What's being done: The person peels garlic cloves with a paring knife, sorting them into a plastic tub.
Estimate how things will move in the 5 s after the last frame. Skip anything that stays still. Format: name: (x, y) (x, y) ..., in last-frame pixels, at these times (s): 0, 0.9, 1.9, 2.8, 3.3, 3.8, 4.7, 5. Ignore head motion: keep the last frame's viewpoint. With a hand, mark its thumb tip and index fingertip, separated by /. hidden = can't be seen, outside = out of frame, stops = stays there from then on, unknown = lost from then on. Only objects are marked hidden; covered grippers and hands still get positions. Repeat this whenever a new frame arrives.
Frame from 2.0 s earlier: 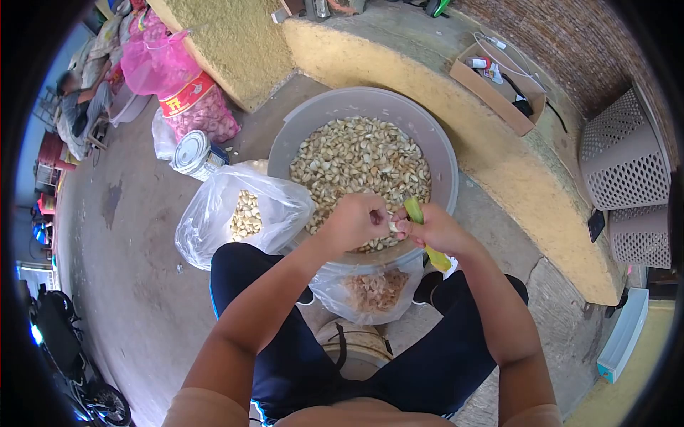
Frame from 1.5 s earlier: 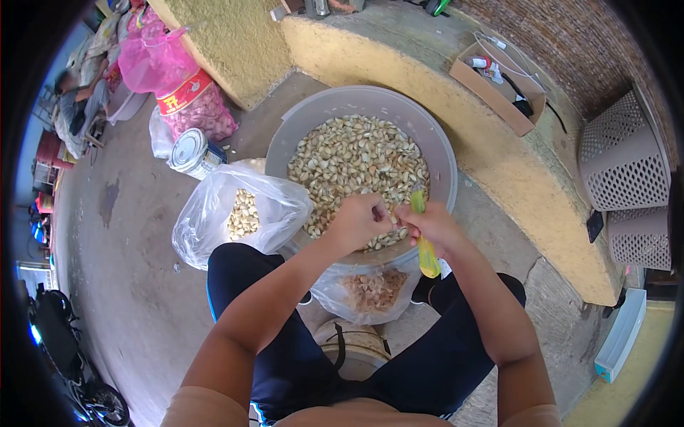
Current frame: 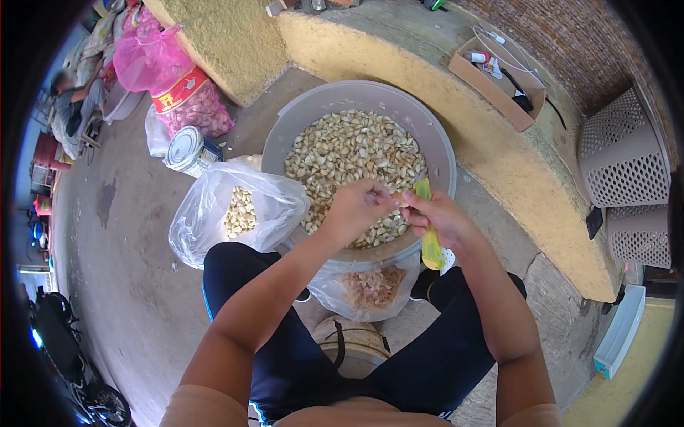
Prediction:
left hand: (394, 204)/(387, 200) (373, 194)/(374, 186) (389, 192)/(388, 192) (384, 188)/(383, 178) (391, 203)/(395, 195) (387, 197)/(386, 192) (391, 209)/(386, 204) (387, 200)/(383, 197)
right hand: (405, 194)/(402, 203) (398, 210)/(394, 202) (393, 204)/(391, 204) (402, 196)/(392, 189) (400, 201)/(392, 201) (401, 196)/(396, 200) (395, 200)/(394, 211) (402, 188)/(397, 202)

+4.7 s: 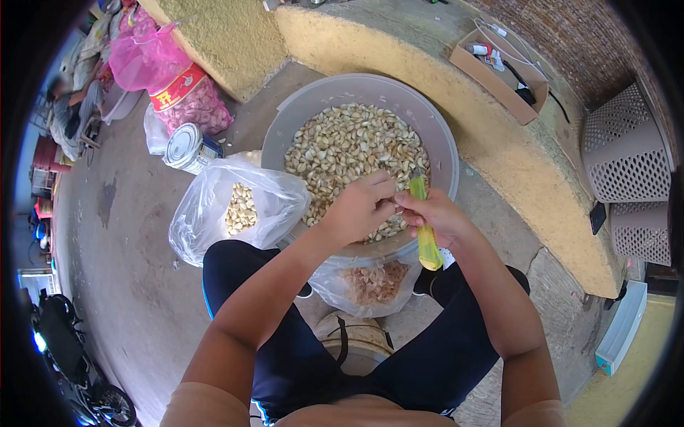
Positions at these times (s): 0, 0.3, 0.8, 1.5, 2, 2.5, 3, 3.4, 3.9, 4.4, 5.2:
garlic clove: (397, 197) (397, 194) (397, 195) (393, 188) (401, 188) (402, 188) (406, 187) (402, 192) (402, 191) (401, 193) (401, 197)
left hand: (393, 205)/(388, 200) (389, 195)/(385, 193) (391, 192)/(391, 187) (386, 185)/(380, 182) (384, 185)/(380, 180) (391, 190)/(387, 188) (386, 191)/(383, 187) (392, 198)/(389, 194) (382, 195)/(386, 200) (390, 204)/(386, 206) (389, 200)/(383, 202)
right hand: (397, 195)/(396, 206) (404, 183)/(399, 198) (405, 184)/(396, 196) (400, 185)/(396, 193) (397, 193)/(395, 186) (401, 192)/(396, 185) (408, 193)/(399, 180) (402, 199)/(397, 185) (404, 197)/(397, 186) (400, 202)/(396, 189) (401, 202)/(393, 191)

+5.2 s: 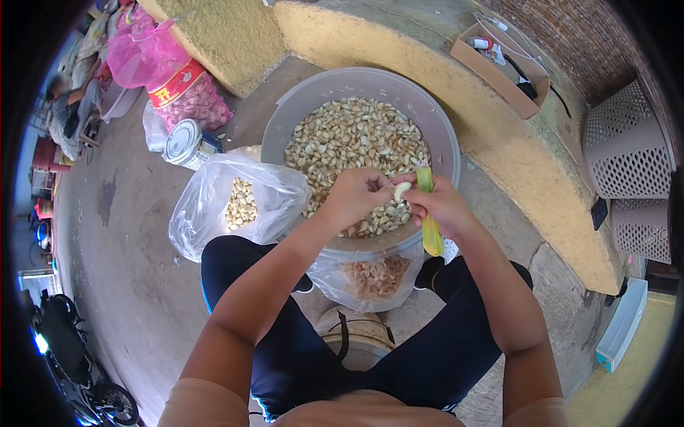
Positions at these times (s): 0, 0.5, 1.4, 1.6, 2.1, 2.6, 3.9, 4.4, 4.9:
yellow-green paring knife: (429, 212) (426, 217) (431, 207) (410, 216) (282, 187) (426, 197) (429, 216) (428, 194) (422, 191)
garlic clove: (402, 190) (398, 197) (409, 204) (401, 219) (276, 199) hidden hidden hidden hidden
garlic clove: hidden hidden hidden hidden hidden hidden (364, 221) (390, 196) (400, 158)
left hand: (390, 193)/(384, 195) (379, 182)/(380, 185) (380, 284)/(376, 278) (375, 291)/(372, 285) (383, 281)/(386, 271) (388, 273)/(390, 269) (366, 227)/(367, 226) (391, 187)/(398, 190) (397, 150)/(403, 146)
right hand: (403, 195)/(394, 184) (399, 205)/(392, 188) (410, 210)/(413, 197) (402, 223)/(406, 220) (275, 201)/(282, 198) (418, 209)/(424, 206) (436, 223)/(439, 223) (425, 200)/(431, 201) (398, 171)/(397, 179)

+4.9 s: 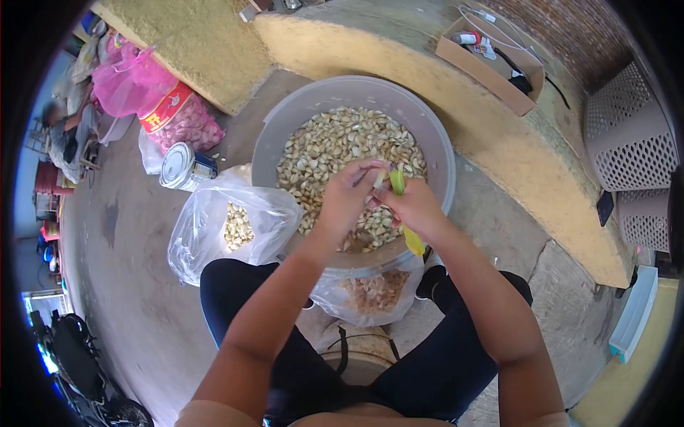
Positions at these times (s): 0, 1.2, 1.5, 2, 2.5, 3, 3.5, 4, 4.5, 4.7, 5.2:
yellow-green paring knife: (405, 211) (392, 211) (395, 211) (395, 216) (396, 210) (385, 187) (372, 194) (366, 195) (386, 180) (389, 178) (368, 196)
garlic clove: (379, 178) (353, 188) (362, 188) (359, 198) (363, 195) (361, 193) (358, 193) (351, 174) (357, 177) (359, 176) (351, 184)
left hand: (375, 171)/(383, 165) (344, 183)/(350, 184) (359, 196)/(356, 189) (341, 184)/(340, 182) (352, 194)/(356, 193) (353, 197)/(349, 194) (356, 200)/(352, 198) (344, 180)/(346, 179) (348, 180)/(348, 175) (348, 180)/(345, 178) (343, 183)/(353, 185)
right hand: (377, 193)/(379, 200) (364, 194)/(358, 185) (367, 190)/(365, 188) (366, 199)/(365, 199) (365, 197)/(366, 193) (370, 193)/(373, 187) (364, 200)/(366, 183) (348, 197)/(355, 184) (361, 183)/(363, 176) (364, 180)/(366, 174) (356, 194)/(359, 183)

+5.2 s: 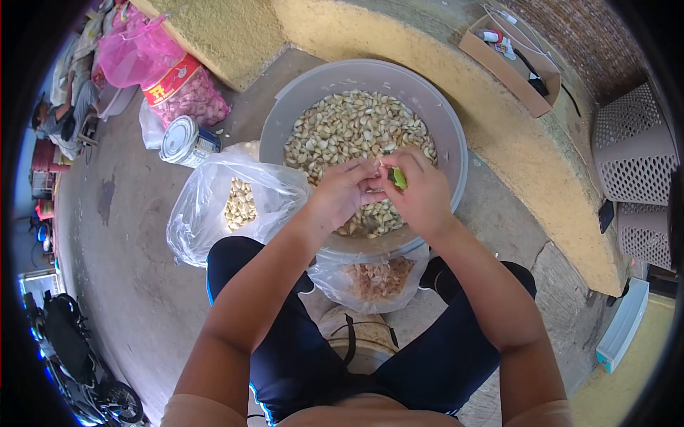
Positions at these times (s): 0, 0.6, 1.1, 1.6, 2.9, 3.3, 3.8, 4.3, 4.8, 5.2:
yellow-green paring knife: (399, 178) (427, 179) (419, 188) (416, 191) (414, 202) (392, 257) (421, 237) (367, 222) (312, 185) (453, 224)
garlic clove: (381, 164) (397, 153) (386, 164) (381, 167) (383, 193) hidden hidden hidden hidden hidden
left hand: (371, 163)/(380, 166) (370, 165)/(369, 168) (374, 163)/(377, 161) (377, 174)/(371, 166) (357, 162)/(352, 148) (356, 165)/(353, 161) (370, 233)/(372, 228) (379, 295)/(380, 293) (368, 270)/(370, 267) (340, 219)/(340, 219)
right hand: (386, 176)/(390, 164) (404, 153)/(403, 148) (393, 160)/(388, 158) (387, 164)/(387, 163) (385, 202)/(385, 193) (403, 265)/(400, 259) (425, 243)/(424, 236) (367, 232)/(371, 225) (309, 196)/(311, 188) (440, 232)/(439, 228)

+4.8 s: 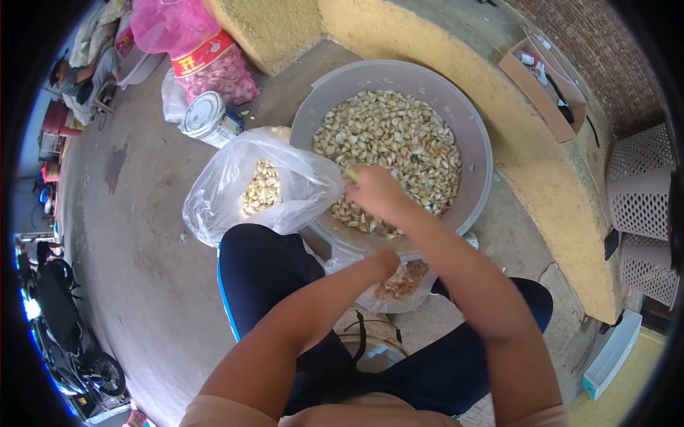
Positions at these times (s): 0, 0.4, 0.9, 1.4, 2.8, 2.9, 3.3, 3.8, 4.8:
yellow-green paring knife: (354, 177) (488, 232) (484, 228) (486, 227) (451, 210) (432, 244) (429, 225) (444, 201) (460, 187)
handful of garlic cloves: hidden hidden (376, 215) (390, 224) (400, 171) (398, 169) (405, 175) (412, 194) (429, 182)
left hand: (387, 269)/(388, 266) (364, 215)/(363, 216) (378, 224)/(372, 209) (389, 214)/(392, 216) (410, 158)/(414, 153) (406, 157)/(413, 152) (408, 159)/(415, 157) (422, 178)/(427, 175) (432, 179)/(424, 179)
right hand: (350, 188)/(351, 180) (476, 238)/(473, 234) (476, 232)/(472, 223) (479, 234)/(475, 223) (439, 217)/(441, 215) (430, 249)/(434, 242) (416, 234)/(420, 229) (428, 196)/(433, 188) (443, 187)/(445, 181)

